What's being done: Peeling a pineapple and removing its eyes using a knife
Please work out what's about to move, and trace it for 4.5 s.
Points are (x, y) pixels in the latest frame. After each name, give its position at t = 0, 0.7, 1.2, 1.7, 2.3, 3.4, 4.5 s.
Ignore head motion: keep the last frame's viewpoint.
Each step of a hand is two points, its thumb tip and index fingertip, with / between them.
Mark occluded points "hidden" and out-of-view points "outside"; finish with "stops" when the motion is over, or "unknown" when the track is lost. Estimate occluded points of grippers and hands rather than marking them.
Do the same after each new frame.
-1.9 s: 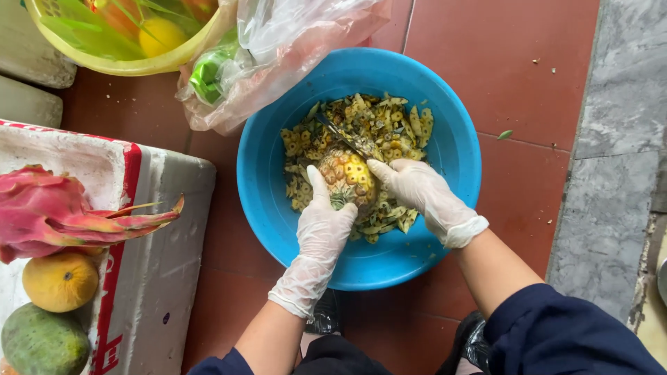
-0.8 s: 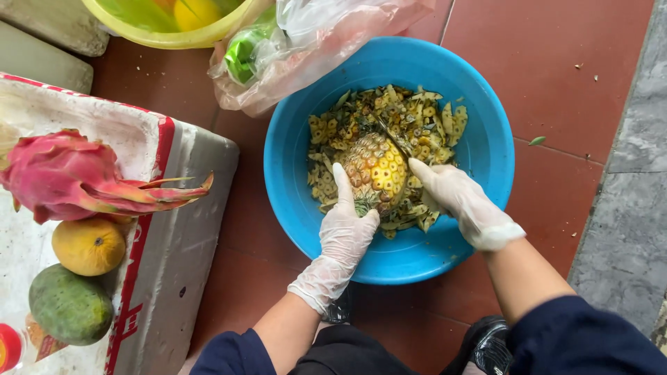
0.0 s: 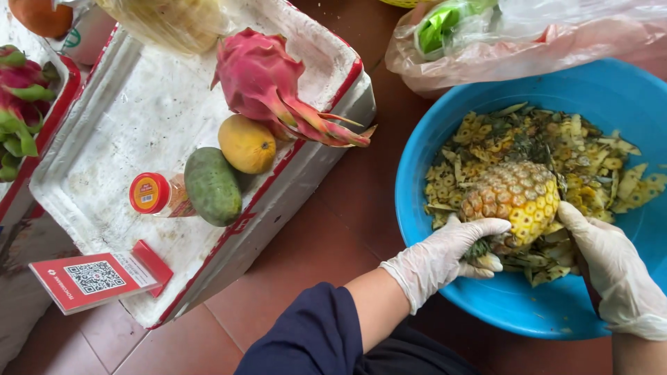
pineapple: (511, 203) (490, 194) (502, 192) (498, 194) (489, 204) (503, 186) (480, 205)
dark-bladed knife: (560, 190) (566, 219) (516, 232) (501, 180) (521, 167) (517, 229) (513, 176)
left hand: (508, 221)/(474, 218) (491, 237)/(465, 222) (499, 241)/(473, 215) (501, 241)/(477, 217) (491, 249)/(459, 215) (494, 236)/(474, 217) (477, 244)/(458, 216)
right hand: (559, 202)/(551, 234) (572, 242)/(559, 263) (548, 275)/(575, 294) (524, 205)/(539, 239) (528, 183)/(536, 209) (543, 270)/(567, 289) (536, 197)/(539, 223)

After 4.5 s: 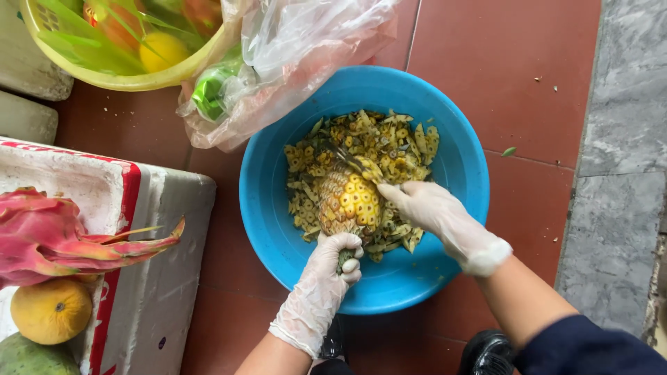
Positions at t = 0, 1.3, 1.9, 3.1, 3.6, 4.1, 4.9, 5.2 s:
pineapple: (349, 204) (352, 186) (352, 194) (355, 189) (352, 191) (351, 199) (350, 197) (350, 193)
dark-bladed knife: (360, 168) (370, 218) (358, 176) (379, 204) (372, 192) (360, 162) (367, 157) (391, 159)
left hand: (362, 239)/(341, 221) (358, 233)/(313, 204) (363, 240)/(317, 208) (359, 243)/(319, 203) (356, 240)/(317, 205) (356, 240)/(317, 202) (347, 250)/(316, 210) (350, 237)/(322, 205)
right hand: (380, 179)/(400, 193) (407, 243)/(436, 244) (373, 197)/(402, 211) (402, 227)/(429, 236) (395, 210)/(414, 230) (372, 175)/(393, 194) (379, 164)/(392, 206) (397, 168)/(401, 213)

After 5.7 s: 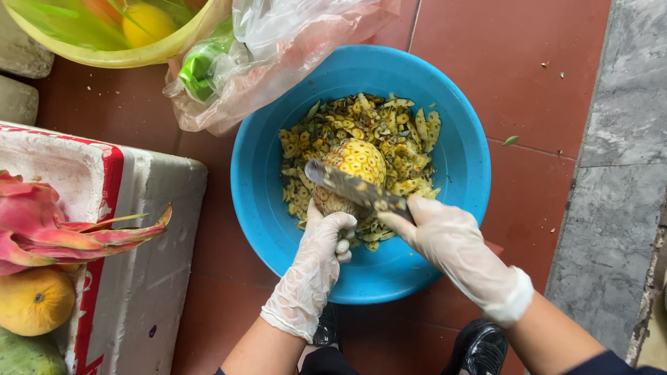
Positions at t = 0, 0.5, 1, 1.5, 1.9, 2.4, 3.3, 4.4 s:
dark-bladed knife: (360, 191) (372, 201) (363, 172) (386, 157) (411, 189) (376, 207) (376, 209) (362, 159)
left hand: (355, 221)/(321, 195) (354, 222)/(319, 197) (354, 223)/(319, 196) (351, 227)/(319, 198) (352, 226)/(307, 172) stops
right hand: (386, 208)/(413, 224) (396, 227)/(419, 233) (379, 194)/(406, 210) (395, 158)/(397, 202) (416, 193)/(417, 224) (408, 239)/(435, 237) (408, 241)/(434, 241) (378, 177)/(401, 193)

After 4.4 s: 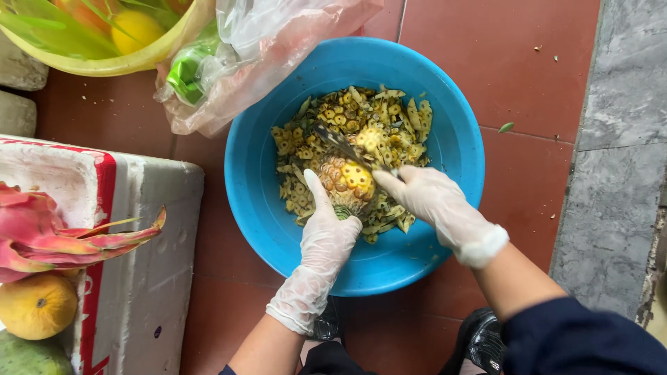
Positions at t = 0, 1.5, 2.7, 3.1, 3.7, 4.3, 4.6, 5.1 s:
pineapple: (346, 183) (344, 187) (351, 170) (355, 169) (352, 179) (347, 182) (344, 178) (345, 186)
dark-bladed knife: (356, 155) (368, 149) (368, 203) (375, 198) (379, 188) (385, 172) (374, 161) (368, 140)
left hand: (354, 221)/(305, 171) (351, 237)/(304, 187) (353, 217)/(311, 176) (361, 213)/(317, 175) (360, 215)/(312, 171) (354, 219)/(309, 173) (350, 218)/(304, 172) (346, 225)/(301, 176)
right hand: (373, 173)/(398, 188) (375, 151)/(391, 191) (404, 234)/(423, 229) (403, 226)/(434, 227) (399, 208)/(427, 221) (401, 191)/(425, 205) (390, 179)/(415, 189) (375, 151)/(392, 192)

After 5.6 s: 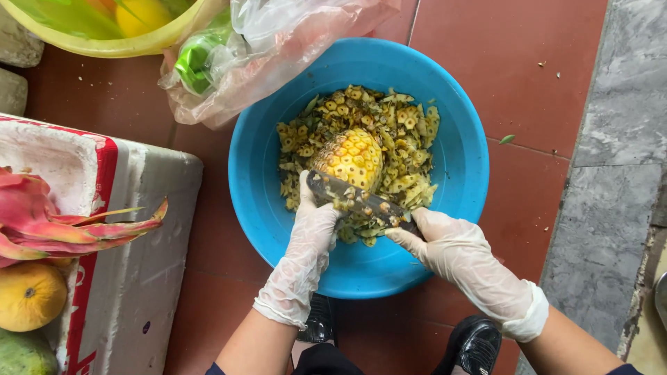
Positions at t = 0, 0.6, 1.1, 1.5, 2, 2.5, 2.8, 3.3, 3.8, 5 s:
pineapple: (347, 165) (345, 172) (347, 169) (348, 170) (339, 179) (345, 185) (340, 174) stops
dark-bladed knife: (362, 202) (369, 143) (355, 165) (376, 174) (373, 159) (379, 150) (389, 160) (361, 190) (375, 172) (354, 151)
left hand: (351, 199)/(307, 169) (343, 208)/(305, 173) (343, 209)/(306, 173) (344, 209)/(305, 172) (340, 219)/(303, 177) (341, 227)/(305, 180) (334, 215)/(302, 184) (342, 212)/(305, 184) (342, 212)/(307, 185) (346, 205)/(310, 186)
right hand: (392, 233)/(418, 233) (385, 167)/(404, 201) (374, 188)/(402, 201) (394, 199)/(420, 211) (390, 180)/(412, 207) (379, 153)/(390, 197) (405, 163)/(398, 211) (383, 216)/(414, 225) (388, 197)/(413, 209) (366, 175)/(393, 193)

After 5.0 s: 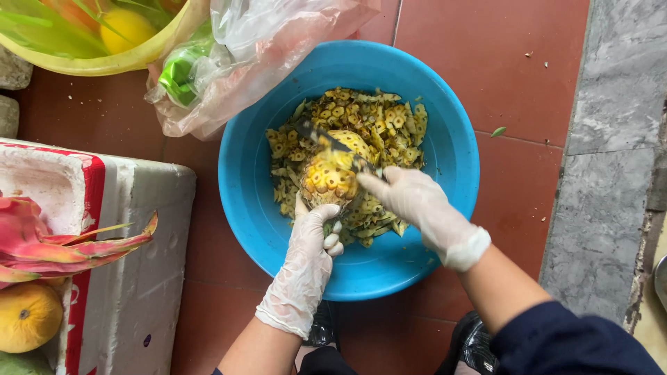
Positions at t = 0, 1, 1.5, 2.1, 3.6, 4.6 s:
pineapple: (333, 173) (337, 172) (336, 166) (334, 167) (299, 170) (342, 167)
dark-bladed knife: (344, 151) (342, 172) (359, 199) (361, 190) (393, 168) (360, 202)
left hand: (339, 205)/(304, 188) (342, 211)/(305, 190) (334, 202)/(308, 185) (332, 206)/(309, 188) (296, 223)/(252, 173) (343, 209)/(297, 161)
right hand: (358, 175)/(386, 191) (364, 185)/(395, 200) (383, 225)/(407, 232) (379, 218)/(405, 228) (397, 181)/(411, 221) (389, 234)/(403, 230)

